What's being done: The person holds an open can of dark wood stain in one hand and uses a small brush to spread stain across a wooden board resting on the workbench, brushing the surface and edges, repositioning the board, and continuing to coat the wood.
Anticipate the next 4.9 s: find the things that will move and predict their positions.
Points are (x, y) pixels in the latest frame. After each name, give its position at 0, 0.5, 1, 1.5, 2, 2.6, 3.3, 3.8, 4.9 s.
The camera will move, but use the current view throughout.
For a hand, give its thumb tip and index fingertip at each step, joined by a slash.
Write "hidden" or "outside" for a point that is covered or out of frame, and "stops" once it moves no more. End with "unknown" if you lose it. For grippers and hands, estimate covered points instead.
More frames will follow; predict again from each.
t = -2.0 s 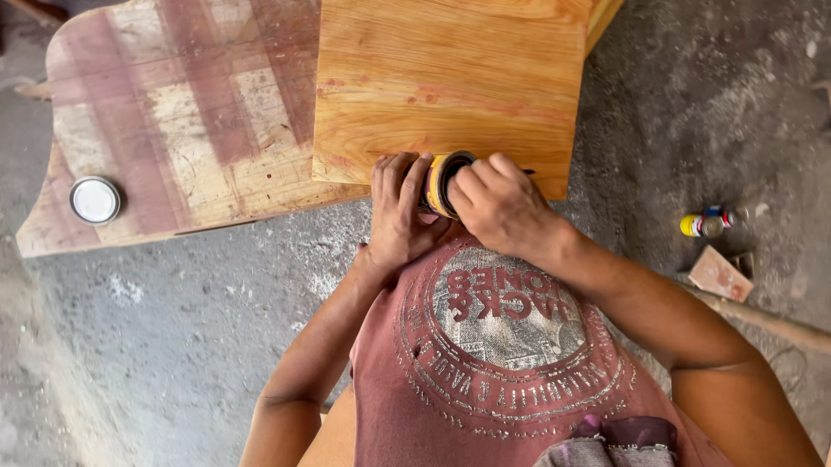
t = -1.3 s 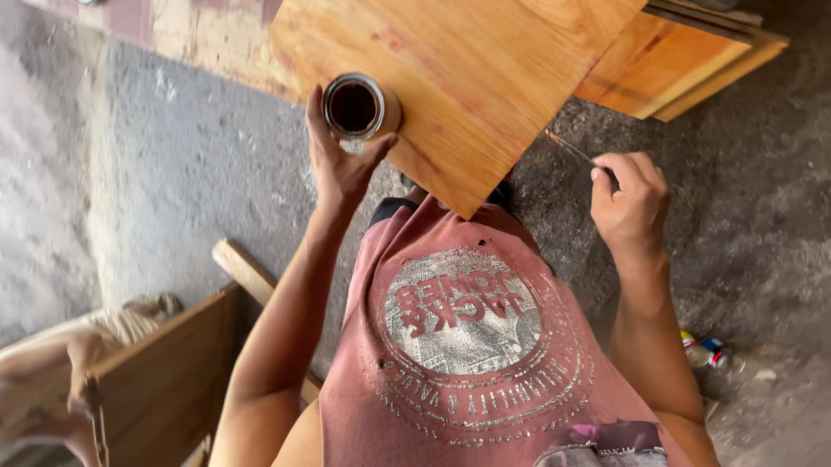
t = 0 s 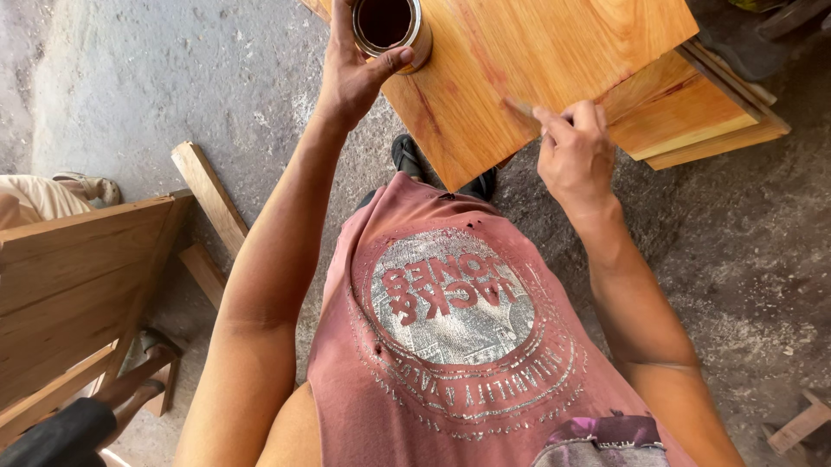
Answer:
small blade-like applicator: (526, 110) (566, 64) (609, 14) (633, 30) (650, 41) (671, 54) (653, 79) (681, 55) (541, 185)
left hand: (415, 58)/outside (413, 56)/outside (408, 62)/outside (401, 61)/outside (401, 61)/outside (394, 56)/outside (401, 57)/outside stops
right hand: (540, 134)/(530, 118) (591, 95)/(581, 77) (619, 35)/(612, 14) (646, 65)/(642, 42) (683, 69)/(680, 42) (671, 80)/(691, 44) (677, 100)/(678, 75) (684, 96)/(692, 65) (553, 213)/(553, 195)

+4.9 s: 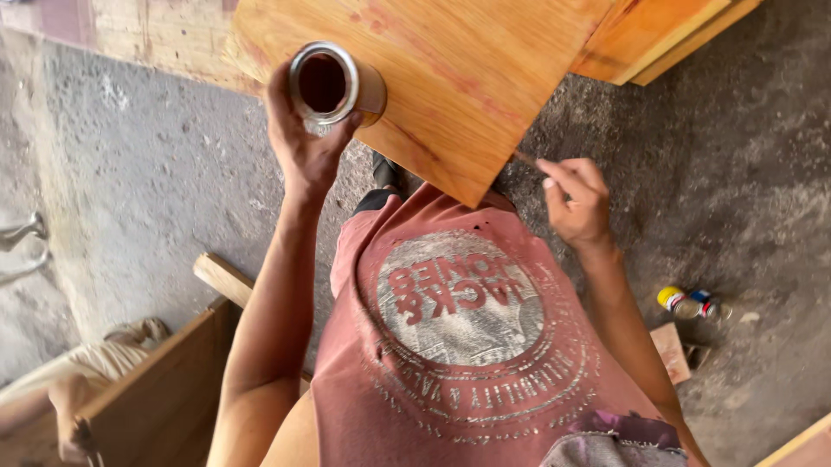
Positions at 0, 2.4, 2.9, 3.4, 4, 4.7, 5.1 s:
open yellow metal can: (335, 86) outside outside outside (149, 19) (175, 21) outside
small blade-like applicator: (528, 160) (589, 147) (609, 207) (591, 207) (279, 60) (267, 54) (376, 48)
rectangular orange wooden board: (435, 62) hidden hidden hidden (395, 21) stops
right hand: (551, 179)/(544, 163) (590, 165)/(592, 147) (606, 230)/(608, 216) (583, 237)/(589, 218) (314, 94)/(298, 64) (298, 72)/(294, 62) (399, 71)/(398, 52)

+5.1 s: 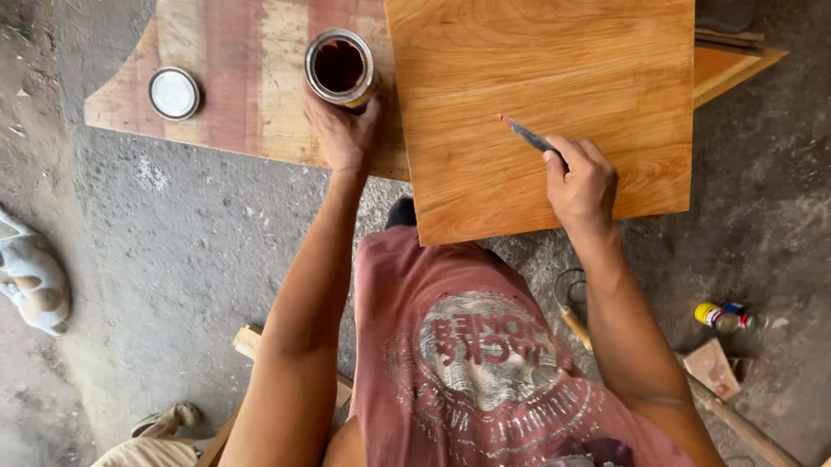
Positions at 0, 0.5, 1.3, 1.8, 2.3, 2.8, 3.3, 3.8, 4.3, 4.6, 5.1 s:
open yellow metal can: (341, 70) (340, 68) (342, 73) (342, 82) (344, 87) (352, 89) (356, 91) (355, 90) (354, 87) (359, 93) (343, 90)
small blade-like applicator: (530, 136) (538, 117) (521, 122) (493, 139) (564, 120) (491, 123) (474, 113) (476, 106) (460, 85) (464, 92) hidden
left hand: (378, 90)/(307, 63) (380, 85)/(307, 64) (383, 86)/(311, 67) (382, 83)/(308, 65) (382, 85)/(308, 65) (384, 84)/(318, 73) (388, 82)/(322, 68) (388, 82)/(323, 68) (391, 82)/(321, 65) (389, 81)/(321, 67) (381, 81)/(312, 65)
right hand: (553, 155)/(556, 139) (559, 142)/(552, 121) (533, 153)/(530, 132) (523, 156)/(517, 136) (559, 155)/(555, 133) (513, 150)/(506, 131) (496, 141)/(490, 120) (488, 137)/(481, 116) (479, 105)/(467, 90) (488, 119)/(477, 103) (573, 193)/(569, 177)

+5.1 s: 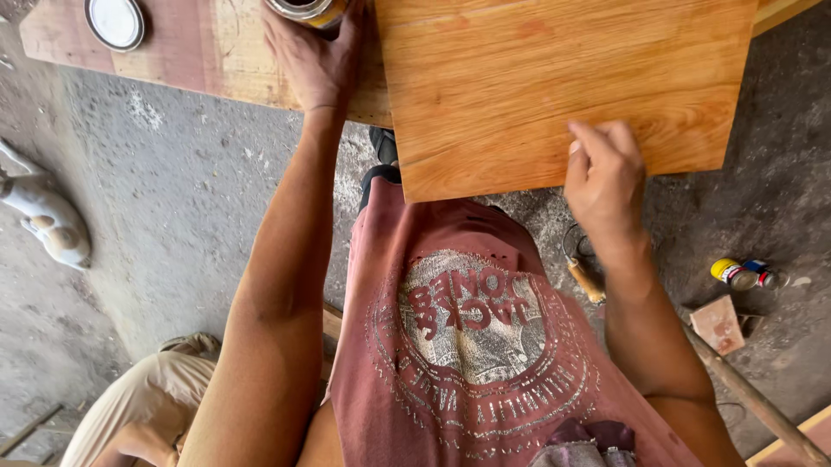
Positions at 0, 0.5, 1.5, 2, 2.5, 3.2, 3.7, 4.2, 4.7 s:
open yellow metal can: (308, 10) (288, 0) outside outside outside outside outside outside (422, 112)
small blade-like applicator: hidden hidden (526, 131) (472, 140) (525, 124) (469, 128) (542, 113) (618, 97) (697, 80)
left hand: outside outside outside outside outside outside outside outside (455, 142)/(396, 94)
right hand: (583, 142)/(580, 122) (532, 181)/(518, 155) (516, 154)/(516, 127) (493, 145)/(486, 120) (519, 146)/(520, 121) (467, 148)/(458, 127) (458, 184)/(442, 163) (573, 190)/(568, 171) (712, 109)/(715, 84)

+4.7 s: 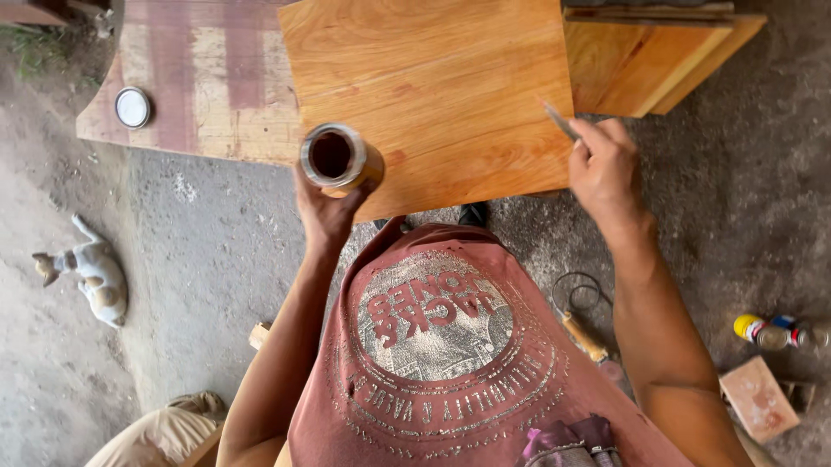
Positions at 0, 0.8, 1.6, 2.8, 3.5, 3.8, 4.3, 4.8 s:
open yellow metal can: (340, 160) (417, 165) (405, 130) (410, 139) stops
small blade-like applicator: (561, 122) hidden (522, 66) (500, 73) (544, 54) (533, 56) (505, 78) (566, 56)
left hand: (371, 182)/(319, 147) (414, 195)/(407, 139) (434, 159)/(377, 90) (435, 159)/(388, 100) stops
right hand: (581, 144)/(575, 124) (450, 168)/(449, 169) (541, 87)/(533, 69) (517, 97)/(515, 78) (534, 93)/(535, 72) (530, 88)/(528, 71) (532, 94)/(527, 75) (575, 82)/(572, 59)

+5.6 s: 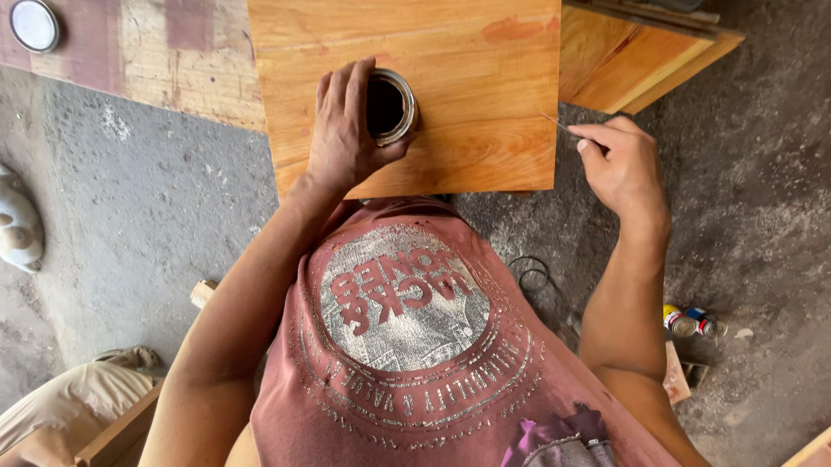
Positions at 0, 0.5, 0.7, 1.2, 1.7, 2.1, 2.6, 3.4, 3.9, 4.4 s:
open yellow metal can: (387, 106) (375, 107) (375, 105) (373, 100) (373, 94) (226, 96) (147, 66) (138, 60) stops
small blade-like applicator: (561, 125) (533, 174) (549, 175) (532, 165) (517, 147) hidden hidden (502, 194) (571, 236) (577, 200)
rectangular orange wooden board: (409, 67) (409, 67) (409, 67) (409, 67) (409, 67) (409, 67) (409, 67) (390, 53) (329, 35) outside
left hand: (407, 133)/(368, 58) (395, 131)/(352, 58) (395, 131)/(351, 57) (391, 126)/(345, 53) (396, 121)/(343, 47) (261, 104)/(171, 64) (203, 81)/(84, 46) (337, 157)/(356, 149) (293, 170)/(310, 139) outside
right hand: (581, 143)/(574, 127) (543, 203)/(542, 180) (549, 205)/(548, 184) (538, 196)/(532, 175) (535, 162)/(535, 141) (515, 178)/(511, 160) (486, 178)/(481, 157) (508, 218)/(514, 207) (571, 259)/(575, 246) (578, 227)/(584, 216)

